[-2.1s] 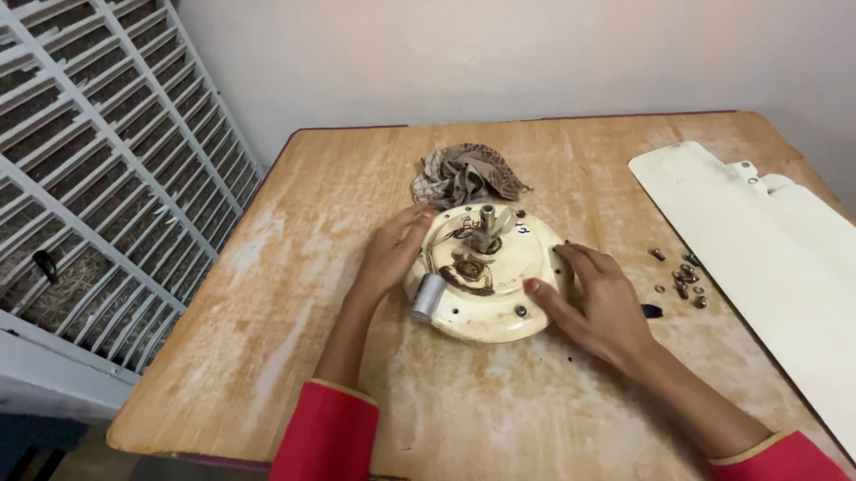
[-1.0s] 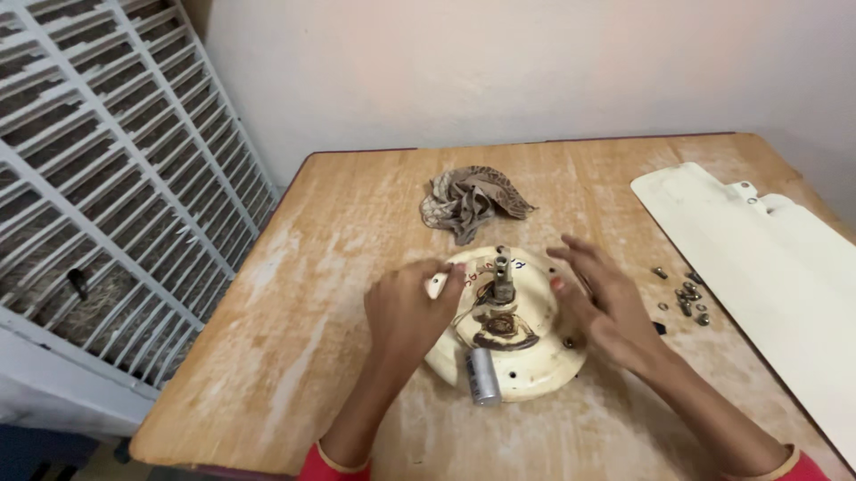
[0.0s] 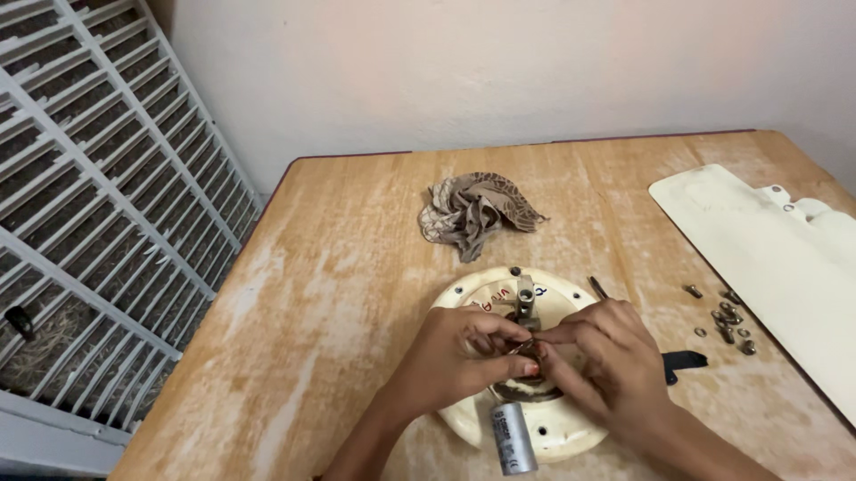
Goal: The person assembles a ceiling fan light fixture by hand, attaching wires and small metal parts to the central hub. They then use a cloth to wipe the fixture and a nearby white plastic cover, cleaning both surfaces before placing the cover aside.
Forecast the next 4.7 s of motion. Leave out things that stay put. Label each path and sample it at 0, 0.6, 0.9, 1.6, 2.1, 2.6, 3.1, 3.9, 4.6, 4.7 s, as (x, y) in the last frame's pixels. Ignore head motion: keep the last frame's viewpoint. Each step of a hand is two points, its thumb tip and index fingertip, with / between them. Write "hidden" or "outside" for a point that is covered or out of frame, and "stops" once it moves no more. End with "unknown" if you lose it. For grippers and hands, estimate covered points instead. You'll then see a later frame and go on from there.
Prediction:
silver capacitor with wires: (512, 438) (479, 421) (472, 422) (477, 422) (483, 425) (465, 423) (472, 424) stops
left hand: (524, 371)/(525, 342) (527, 357)/(526, 338) (517, 360)/(522, 342) (526, 358)/(531, 344) (513, 356)/(536, 339) (502, 360)/(524, 344) (507, 356)/(528, 339) (515, 357)/(538, 347) stops
right hand: (549, 357)/(551, 337) (550, 353)/(549, 334) (558, 376)/(543, 346) (570, 371)/(551, 342) (563, 370)/(555, 345) (567, 364)/(554, 344) (571, 361)/(550, 335) (553, 355)/(560, 350) (567, 353)/(558, 333) (563, 354)/(560, 339)

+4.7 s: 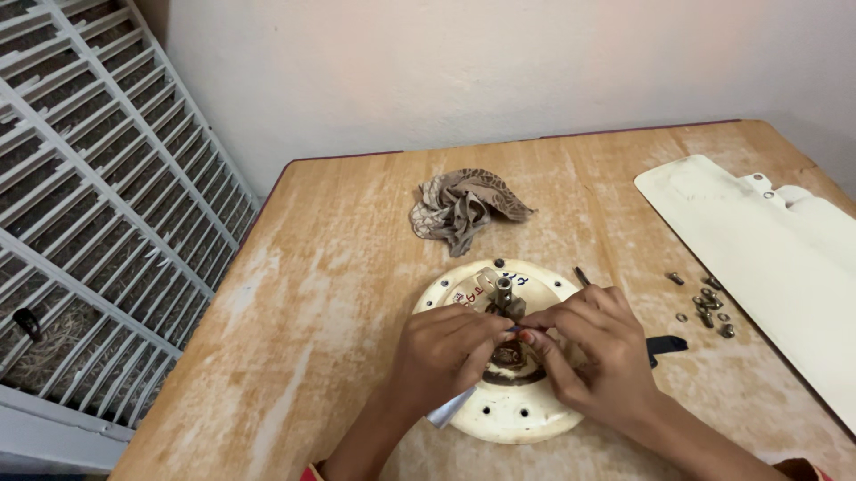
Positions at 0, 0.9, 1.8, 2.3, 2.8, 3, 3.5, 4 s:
strip of black electrical tape: (666, 343) (663, 339) (542, 298) (521, 311) (519, 318) (519, 321) (530, 327) (527, 326)
left hand: (490, 337)/(498, 326) (512, 338)/(515, 317) (504, 326)/(508, 313) (508, 326)/(506, 316) (511, 332)/(508, 302) (511, 333)/(510, 304) (510, 330)/(510, 316) (507, 328)/(509, 314)
right hand: (534, 337)/(531, 323) (684, 341)/(682, 327) (569, 312)/(560, 291) (542, 323)/(528, 303) (543, 326)/(524, 305) (541, 331)/(522, 313) (557, 316)/(532, 302) (535, 330)/(517, 309)

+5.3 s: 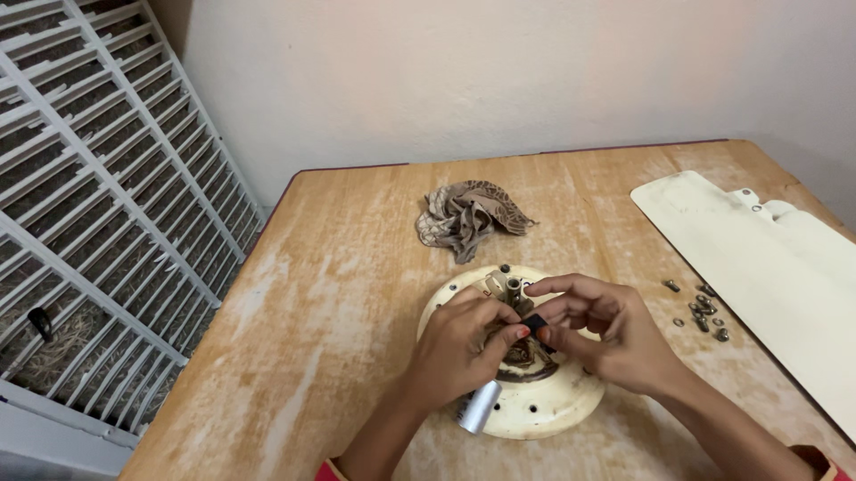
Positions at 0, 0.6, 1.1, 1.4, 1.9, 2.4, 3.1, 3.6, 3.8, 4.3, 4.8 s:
silver capacitor with wires: (479, 406) (480, 408) (481, 410) (482, 408) (481, 408) (464, 405) (472, 405) (464, 402) (463, 402) (463, 404) (458, 399)
strip of black electrical tape: (535, 326) (542, 337) (539, 326) (532, 321) (528, 321) (528, 330) (535, 332) (524, 312) (520, 311) (525, 324) (521, 321)
left hand: (521, 336)/(512, 324) (524, 342)/(514, 323) (517, 332)/(515, 319) (512, 326)/(510, 316) (511, 325)/(511, 315) (511, 333)/(517, 324) (504, 351)/(526, 338) (515, 335)/(517, 324) (513, 333)/(517, 326) (511, 337)/(517, 327) (507, 330)/(514, 321)
right hand: (550, 334)/(530, 294) (541, 328)/(525, 302) (554, 312)/(528, 291) (555, 329)/(538, 304) (555, 338)/(537, 328) (555, 338)/(550, 330) (545, 321)/(537, 316) (562, 311)/(554, 272) (570, 288)/(561, 268) (544, 327)/(521, 312) (537, 326)/(529, 311)

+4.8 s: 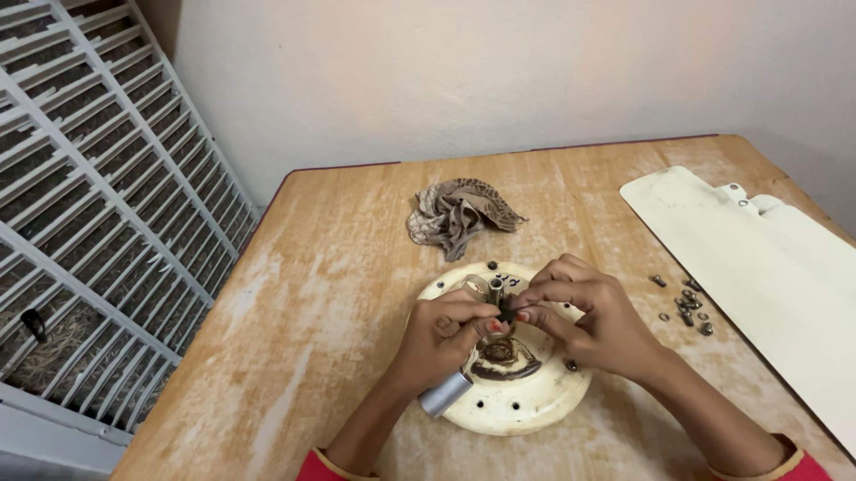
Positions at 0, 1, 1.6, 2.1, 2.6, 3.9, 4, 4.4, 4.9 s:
silver capacitor with wires: (445, 393) (465, 400) (465, 399) (459, 400) stops
right hand: (523, 320)/(515, 305) (516, 324)/(521, 337) (552, 321)/(530, 291) (531, 322)/(522, 300) (530, 338)/(520, 326) (545, 289)/(528, 288) (555, 285)/(540, 280) (527, 336)/(516, 312) (531, 334)/(531, 331)

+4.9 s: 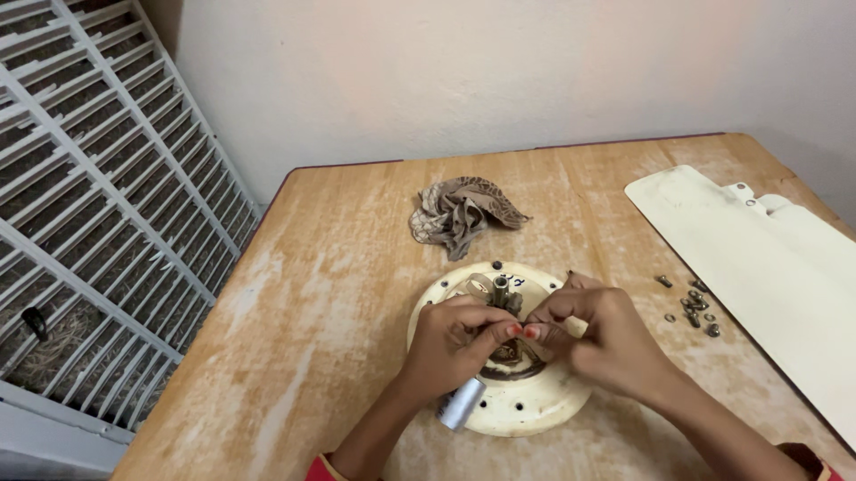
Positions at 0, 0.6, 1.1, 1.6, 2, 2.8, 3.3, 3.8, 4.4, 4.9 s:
strip of black electrical tape: (522, 326) (518, 319) (514, 314) (520, 322) (518, 322) (509, 316) (509, 321) (508, 314) stops
left hand: (514, 329)/(516, 319) (507, 325)/(513, 316) (503, 321)/(514, 316) (511, 332)/(511, 319) (511, 333)/(510, 317) (502, 322)/(507, 312) (495, 324)/(501, 313) (498, 314)/(504, 307) (502, 318)/(508, 309) (505, 320)/(500, 299)
right hand: (537, 336)/(536, 333) (549, 299)/(535, 296) (540, 326)/(522, 301) (538, 329)/(541, 324) (533, 319)/(525, 329) (540, 327)/(523, 308) (527, 324)/(515, 324) (543, 306)/(516, 273) (525, 319)/(514, 295) (532, 320)/(533, 302)

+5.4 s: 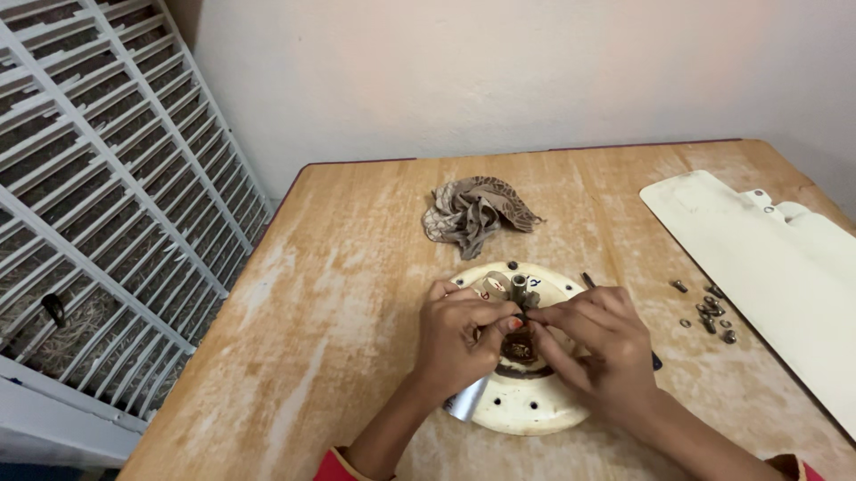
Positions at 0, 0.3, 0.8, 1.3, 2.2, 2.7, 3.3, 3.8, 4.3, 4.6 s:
right hand: (541, 333)/(539, 313) (548, 323)/(534, 315) (548, 313)/(533, 314) (555, 306)/(542, 289) (554, 340)/(541, 310) (538, 332)/(526, 306) (540, 318)/(522, 304) (540, 323)/(529, 311) (549, 317)/(533, 322) (551, 313)/(532, 319)

